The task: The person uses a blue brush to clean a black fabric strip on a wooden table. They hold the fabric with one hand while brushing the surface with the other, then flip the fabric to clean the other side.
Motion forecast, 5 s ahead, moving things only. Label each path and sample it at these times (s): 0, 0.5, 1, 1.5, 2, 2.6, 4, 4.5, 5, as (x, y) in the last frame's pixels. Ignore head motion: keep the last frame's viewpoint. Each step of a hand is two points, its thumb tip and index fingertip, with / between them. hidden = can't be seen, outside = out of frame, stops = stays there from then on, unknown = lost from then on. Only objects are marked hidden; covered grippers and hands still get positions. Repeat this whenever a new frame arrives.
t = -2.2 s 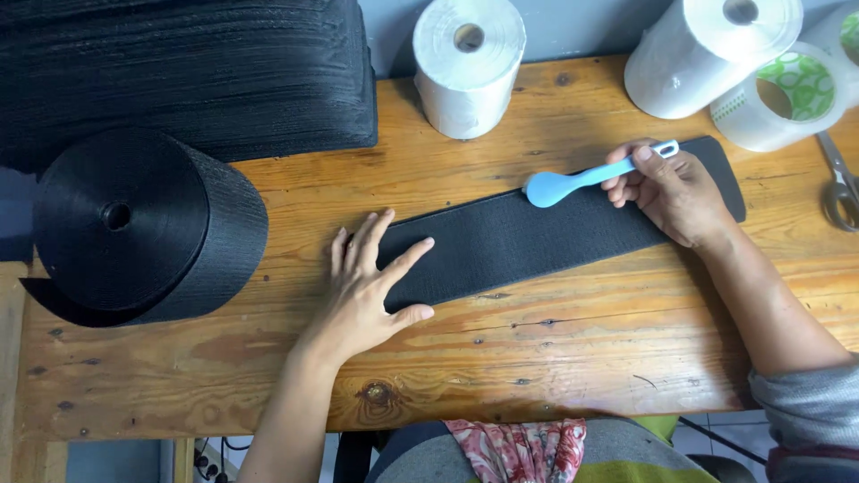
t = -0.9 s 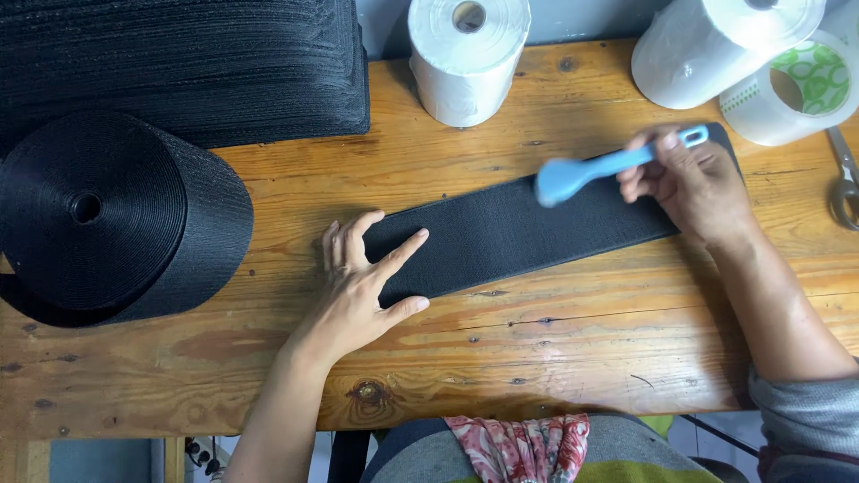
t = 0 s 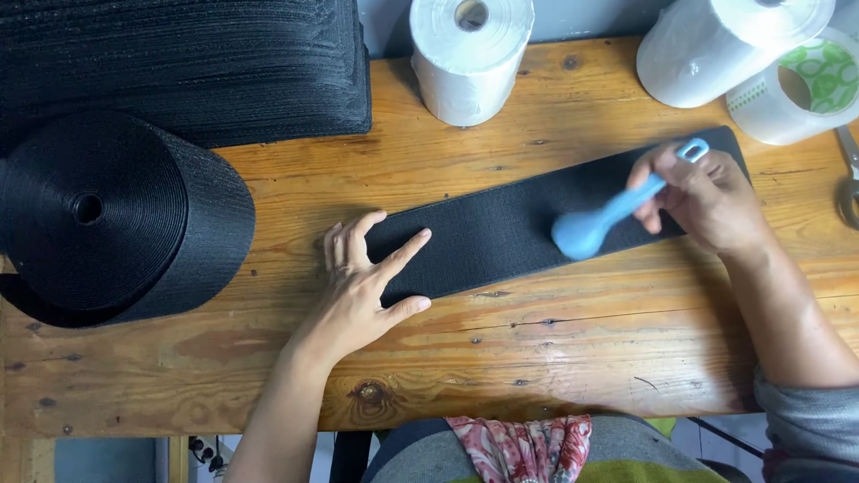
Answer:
blue brush: (623, 205) (597, 240) (591, 217) (568, 246) (573, 235) (542, 199) (519, 194) (499, 201) (495, 203)
black fabric strip: (558, 217) (560, 221) (561, 220) (568, 215) (591, 220) stops
left hand: (426, 298)/(426, 236) (426, 297)/(426, 235) (427, 297)/(427, 235) (433, 293)/(431, 230) (459, 290)/(461, 224) (459, 291)/(453, 220) (462, 294)/(441, 196) (463, 295)/(436, 194) (464, 298)/(433, 190)
right hand: (664, 154)/(634, 186) (622, 194)/(603, 223) (630, 179)/(602, 200) (585, 206)/(571, 233) (594, 194)/(577, 223) (584, 182)/(552, 191) (556, 178)/(523, 182) (532, 181)/(503, 190) (529, 186)/(500, 193)

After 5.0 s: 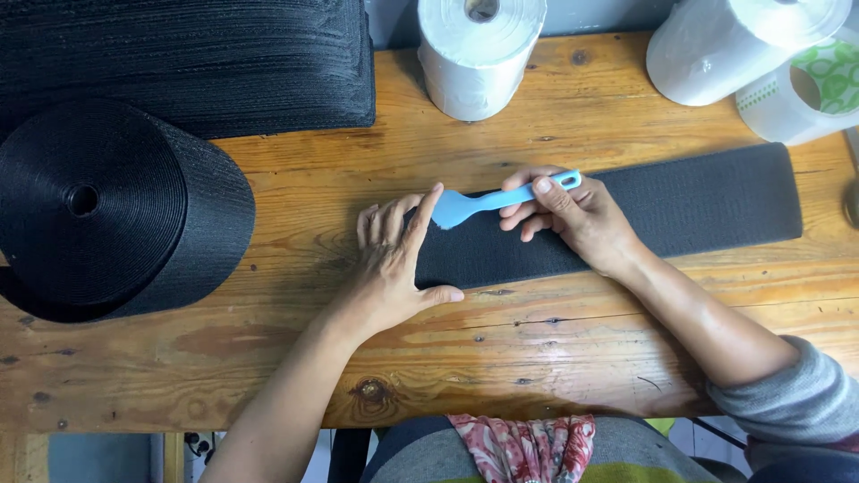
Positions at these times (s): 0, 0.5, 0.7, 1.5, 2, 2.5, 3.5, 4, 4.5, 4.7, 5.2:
blue brush: (501, 200) (502, 198) (503, 198) (455, 211) (433, 223) (492, 246) (793, 159) (791, 195) (801, 144) (841, 170) (761, 184)
black fabric strip: (600, 220) (586, 223) (583, 224) (583, 224) (583, 224) (583, 224) (584, 221) (542, 216) (521, 214) (521, 207) (516, 238)
left hand: (468, 296)/(438, 186) (396, 296)/(382, 200) (395, 293)/(387, 210) (399, 293)/(382, 216) (402, 294)/(386, 210) (398, 294)/(387, 211) (399, 286)/(387, 200) (362, 288)/(348, 189) (323, 241)/(305, 211) (299, 251)/(288, 257) (320, 299)/(339, 238)
right hand: (536, 183)/(505, 189) (539, 179)/(508, 186) (540, 179)/(508, 186) (483, 195)/(457, 200) (459, 208)/(435, 216) (509, 206)/(486, 230) (747, 185)/(766, 152) (687, 202)/(727, 131) (731, 152)/(761, 144) (776, 159)/(808, 142) (710, 215)/(713, 182)

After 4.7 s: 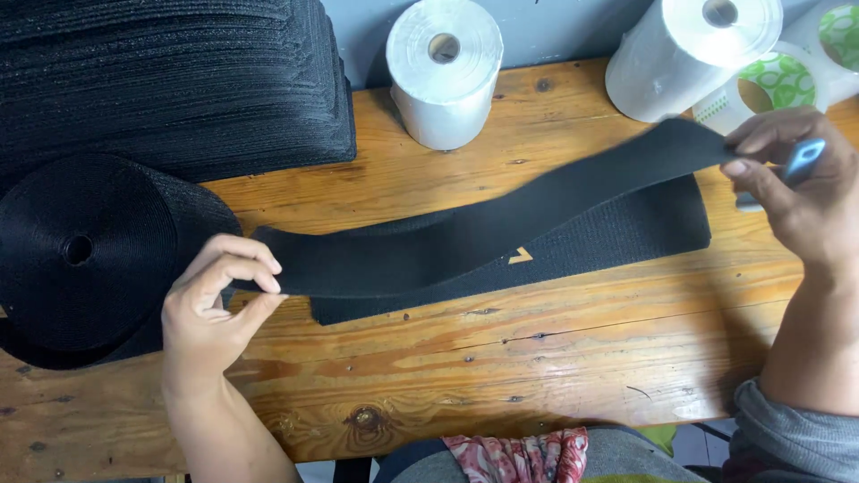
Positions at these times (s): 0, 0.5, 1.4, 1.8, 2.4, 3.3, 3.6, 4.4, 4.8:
blue brush: (787, 173) (719, 189) (703, 183) (700, 182) (734, 177) (699, 182) (677, 184) (756, 160) (683, 194)
black fabric strip: (490, 228) (491, 257) (491, 239) (487, 238) (484, 237) (467, 241) stops
left hand: (283, 283)/(272, 291) (308, 329)/(323, 268) (275, 253)/(274, 218) (473, 322)/(465, 243) (515, 280)/(516, 225) (499, 281)/(507, 226) (517, 286)/(511, 229) (589, 281)/(612, 227) (588, 281)/(611, 228)
right hand: (728, 166)/(754, 149) (677, 221)/(676, 190) (679, 195)/(664, 176) (677, 194)/(661, 179) (694, 177)/(697, 154) (657, 188)/(667, 178) (645, 206)/(662, 173) (775, 123)/(740, 140) (712, 135)/(684, 176)

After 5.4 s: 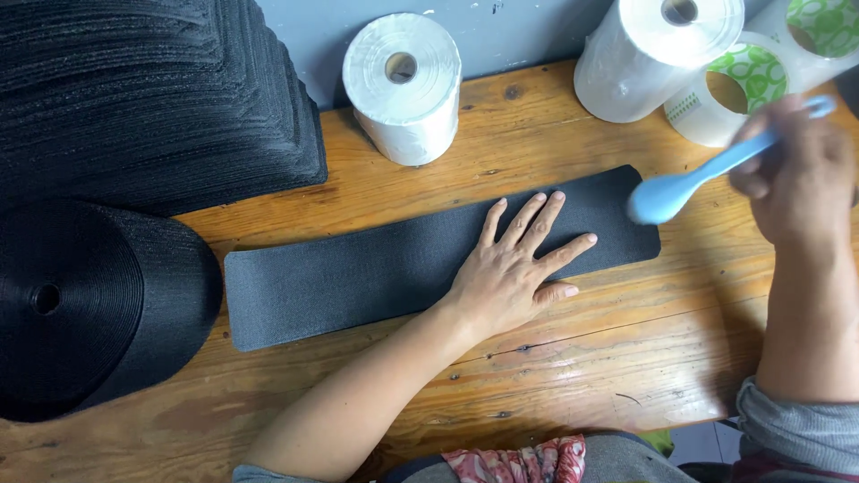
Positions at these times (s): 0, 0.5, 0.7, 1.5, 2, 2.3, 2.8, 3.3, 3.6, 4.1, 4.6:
blue brush: (719, 165) (679, 182) (679, 161) (691, 175) (650, 178) (643, 200) (622, 208) (617, 181) (672, 184) (689, 174) (689, 154)
left hand: (575, 288)/(595, 236) (573, 288)/(594, 236) (574, 288)/(594, 236) (573, 288)/(593, 236) (560, 277)/(561, 235) (534, 272)/(561, 230) (527, 282)/(546, 222) (527, 285)/(531, 218) stops
right hand: (780, 99)/(746, 149) (711, 119)/(688, 160) (729, 105)/(694, 142) (721, 115)/(699, 156) (690, 129)/(660, 159) (669, 147)/(647, 181) (651, 171)/(625, 194) (662, 157)/(630, 166) (701, 129)/(677, 167) (718, 120)/(694, 158) (732, 100)/(698, 139)

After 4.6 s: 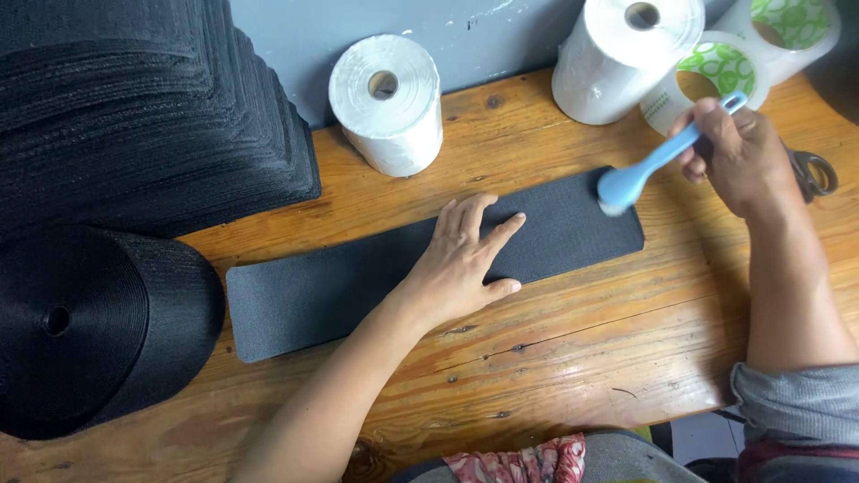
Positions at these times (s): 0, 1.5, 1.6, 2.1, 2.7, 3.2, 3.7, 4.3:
blue brush: (667, 152) (580, 171) (573, 181) (573, 169) (598, 167) (571, 191) (560, 192) (560, 183)
black fabric strip: (438, 264) (465, 255) (466, 255) (466, 255) (496, 253) (480, 248) stops
left hand: (517, 284)/(520, 218) (542, 286)/(523, 182) (544, 283)/(524, 177) (547, 278)/(530, 175) (456, 300)/(452, 238) stops
right hand: (702, 98)/(674, 137) (619, 139)/(585, 156) (608, 144)/(577, 161) (608, 135)/(578, 150) (638, 119)/(613, 148) (603, 155)/(580, 176) (595, 163)/(570, 180) (599, 155)/(572, 169)

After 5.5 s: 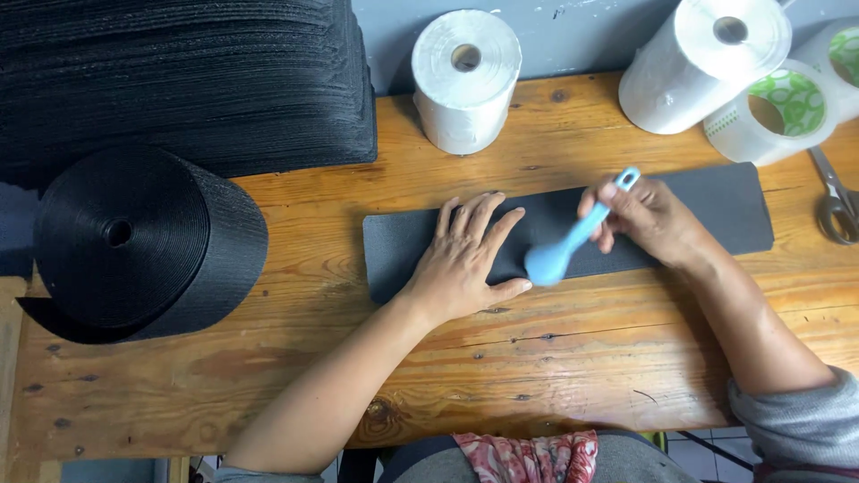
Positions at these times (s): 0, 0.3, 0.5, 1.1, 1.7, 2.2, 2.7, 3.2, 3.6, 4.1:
blue brush: (581, 231) (591, 183) (593, 223) (589, 198) (566, 225) (552, 232) (540, 239) (509, 191) (498, 214) (490, 243)
left hand: (529, 283)/(519, 211) (528, 283)/(516, 208) (513, 292)/(507, 214) (446, 300)/(436, 212) (447, 301)/(433, 213) (446, 301)/(434, 213) (447, 300)/(434, 211) (450, 299)/(434, 209) (450, 298)/(434, 212) (450, 302)/(426, 200)
right hand: (604, 190)/(582, 215) (635, 151)/(604, 169) (612, 173)/(596, 208) (625, 153)/(600, 179) (584, 177)/(569, 207) (564, 186)/(555, 217) (555, 194)/(541, 218) (539, 161)/(516, 174) (525, 185)/(504, 197) (508, 209)/(490, 225)

